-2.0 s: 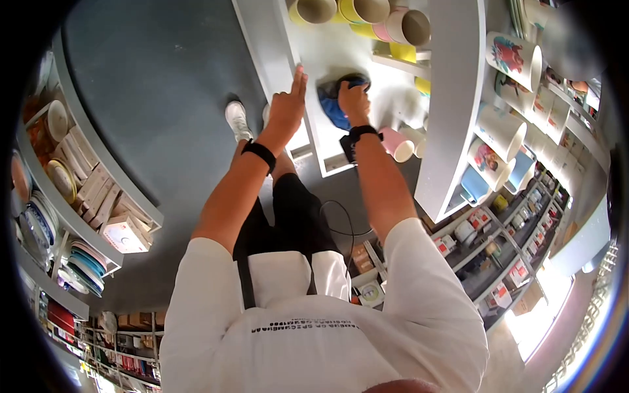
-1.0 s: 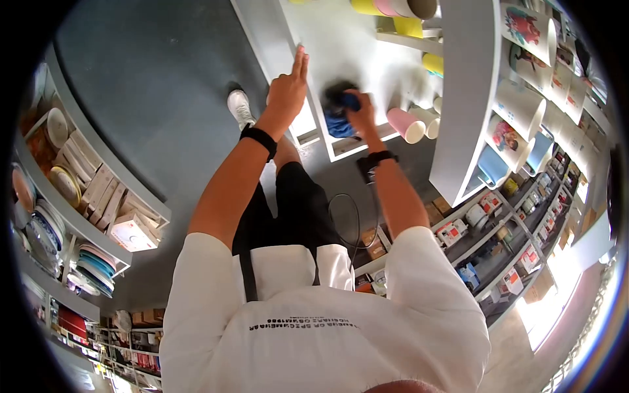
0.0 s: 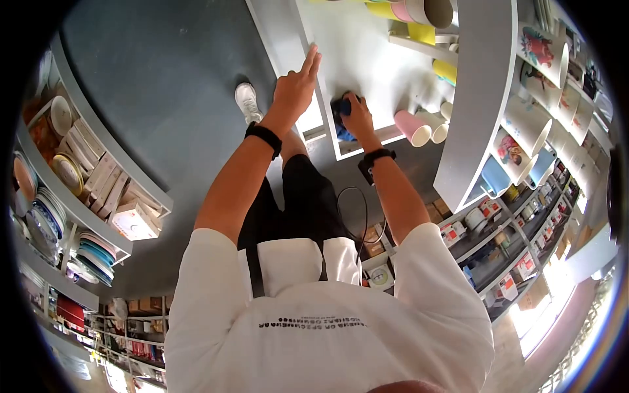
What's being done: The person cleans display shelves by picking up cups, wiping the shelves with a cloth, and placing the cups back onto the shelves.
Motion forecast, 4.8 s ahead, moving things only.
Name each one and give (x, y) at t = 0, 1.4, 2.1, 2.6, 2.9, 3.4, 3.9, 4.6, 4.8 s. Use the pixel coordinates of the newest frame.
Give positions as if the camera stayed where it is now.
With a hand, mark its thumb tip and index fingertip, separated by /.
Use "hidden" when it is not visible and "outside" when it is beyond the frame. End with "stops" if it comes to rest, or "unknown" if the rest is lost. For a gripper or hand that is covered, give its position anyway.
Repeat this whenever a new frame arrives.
blue and gray cloth: (344, 117) (332, 144) (349, 127) (347, 128) (336, 113) (337, 118) (335, 127) (391, 64) (363, 83)
pink cup: (413, 128) (413, 128) (413, 131) (409, 125) (374, 67) (344, 29) (353, 37) stops
left hand: (300, 84)/(318, 55) (325, 169)/(324, 117) (356, 136)/(366, 125) (354, 140)/(360, 123) (342, 127)/(353, 121) (334, 130)/(354, 127) (343, 113)/(341, 96) (322, 83)/(316, 91) (322, 82)/(315, 91)
right hand: (343, 106)/(346, 88) (353, 155)/(339, 134) (404, 136)/(428, 141) (401, 120)/(433, 123) (360, 76)/(406, 52) (333, 48)/(377, 17) (328, 137)/(336, 110) (381, 68)/(393, 56) (371, 92)/(366, 69)

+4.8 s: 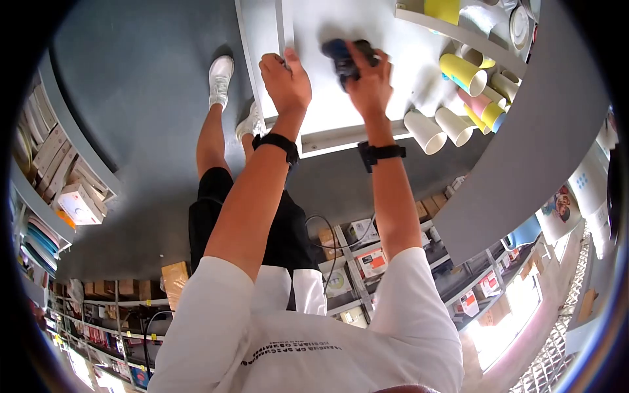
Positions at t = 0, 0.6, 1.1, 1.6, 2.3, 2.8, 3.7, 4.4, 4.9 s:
blue and gray cloth: (350, 61) (369, 79) (338, 97) (328, 99) (359, 114) (332, 117) (313, 233) (357, 217) (383, 111)
left hand: (293, 48)/(282, 62) (292, 49)/(282, 61) (291, 48)/(281, 61) (289, 50)/(278, 59) (257, 161)/(282, 127) (255, 152)/(278, 116) (294, 227)/(312, 201) (358, 209)/(347, 198) (397, 115)/(390, 87)
right hand: (358, 75)/(358, 43) (357, 85)/(359, 69) (344, 105)/(334, 94) (342, 117)/(330, 103) (362, 123)/(360, 111) (336, 128)/(332, 112) (341, 239)/(328, 225) (366, 236)/(352, 226) (405, 172)/(429, 161)

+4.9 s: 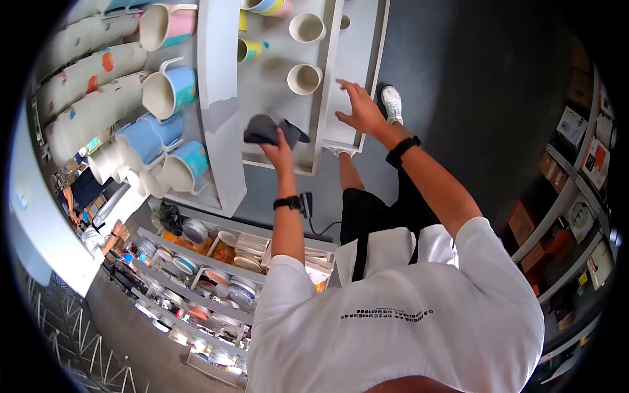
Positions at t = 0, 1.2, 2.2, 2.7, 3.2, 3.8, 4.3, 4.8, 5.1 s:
blue and gray cloth: (273, 132) (249, 91) (279, 145) (288, 68) (286, 135) (292, 76) (291, 67) (288, 107) (287, 92)
white cup: (304, 79) (319, 132) (426, 119) (484, 133) (419, 96) (430, 109) (420, 108) (411, 95) (421, 102)
left hand: (277, 122)/(261, 123) (254, 88)/(241, 87) (298, 157)/(288, 146) (311, 73)/(294, 62) (307, 148)/(297, 136) (295, 79)/(284, 62) (298, 57)/(273, 54) (295, 97)/(269, 112) (306, 81)/(270, 76)
right hand: (335, 116)/(335, 80) (330, 150)/(322, 115) (416, 134)/(437, 106) (468, 135)/(494, 123) (405, 108)/(417, 74) (418, 119)/(431, 98) (410, 119)/(420, 98) (404, 113)/(409, 85) (412, 113)/(419, 88)

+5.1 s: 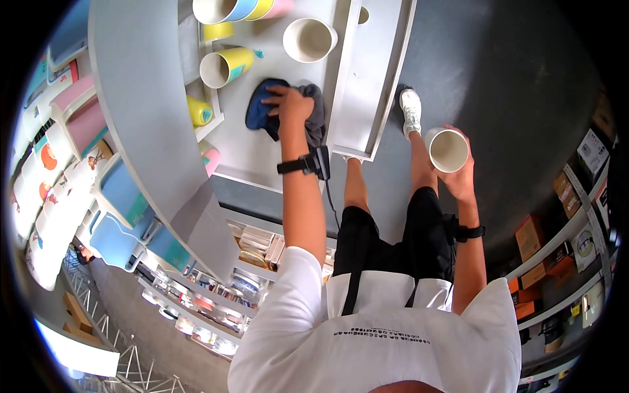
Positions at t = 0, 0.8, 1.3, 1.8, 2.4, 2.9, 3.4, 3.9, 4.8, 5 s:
blue and gray cloth: (285, 110) (303, 158) (309, 110) (297, 195) (300, 235) (303, 119) (303, 118) (296, 116) (329, 35) (318, 90)
white cup: (447, 149) (423, 153) (436, 150) (294, 172) (255, 186) (253, 174) stops
white cup: (310, 40) (310, 40) (310, 40) (310, 40) (310, 40) (310, 40) (310, 40) (305, 39) hidden outside
left hand: (308, 97)/(265, 89) (306, 139)/(299, 142) (316, 117)/(328, 94) (296, 197)/(299, 186) (288, 228)/(291, 218) (310, 114)/(279, 112) (325, 104)/(297, 112) (325, 105)/(296, 106) (340, 34)/(331, 34) (323, 93)/(325, 92)
right hand: (434, 159)/(447, 128) (415, 167)/(427, 131) (422, 164)/(435, 127) (300, 179)/(284, 151) (265, 186)/(246, 167) (398, 97)/(403, 71) (344, 87)/(355, 24) (302, 61)/(302, 6) unknown

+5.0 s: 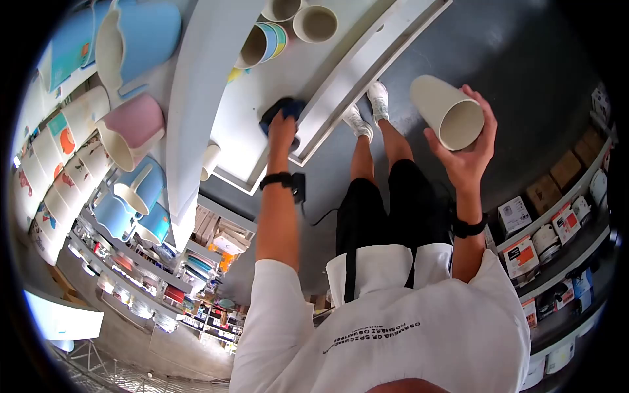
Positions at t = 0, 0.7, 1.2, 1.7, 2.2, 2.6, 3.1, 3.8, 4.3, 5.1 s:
blue and gray cloth: (283, 117) (330, 84) (259, 169) (283, 122) (398, 8) (370, 35) (369, 35) outside (354, 49) (258, 167)
white cup: (447, 112) (459, 145) (427, 154) (420, 127) (512, 86) (505, 69) (488, 64) (516, 76) (452, 90) (436, 122)
left hand: (286, 122)/(287, 119) (340, 68)/(328, 70) (263, 166)/(258, 172) (290, 115)/(288, 126) (415, 3)/(402, 7) (372, 37)/(358, 37) (364, 44)/(358, 42) outside (352, 65)/(350, 59) (264, 173)/(262, 175)
right hand: (427, 134)/(472, 98) (443, 160)/(486, 136) (409, 171)/(450, 141) (407, 149)/(445, 109) (511, 101)/(527, 65) (511, 78)/(519, 48) (486, 80)/(493, 40) (511, 86)/(529, 59) (443, 109)/(462, 65) (426, 142)/(440, 101)

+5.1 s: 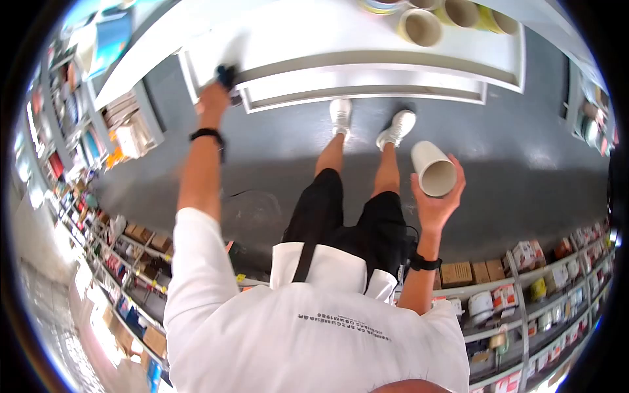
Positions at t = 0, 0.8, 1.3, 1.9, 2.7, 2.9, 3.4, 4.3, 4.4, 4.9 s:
blue and gray cloth: (225, 81) (243, 78) (231, 79) (289, 70) (324, 60) (350, 56) (193, 123) (302, 146) (314, 146) (327, 177)
white cup: (433, 168) (371, 154) (341, 157) (361, 153) (405, 173) (422, 179) (426, 171) (331, 75) (308, 61) (236, 18)
left hand: (225, 90)/(222, 90) (243, 76)/(228, 64) (241, 79)/(235, 77) (274, 90)/(269, 70) (329, 60)/(323, 47) (370, 77)/(366, 59) (204, 126)/(197, 120) (294, 149)/(308, 142) (305, 149)/(322, 141) (305, 169)/(334, 166)
right hand: (415, 175)/(452, 157) (356, 167)/(387, 137) (330, 171)/(355, 139) (347, 164)/(377, 135) (386, 182)/(428, 161) (403, 183)/(445, 167) (406, 181)/(447, 159) (322, 90)/(342, 41) (298, 84)/(310, 37) (225, 35)/outside

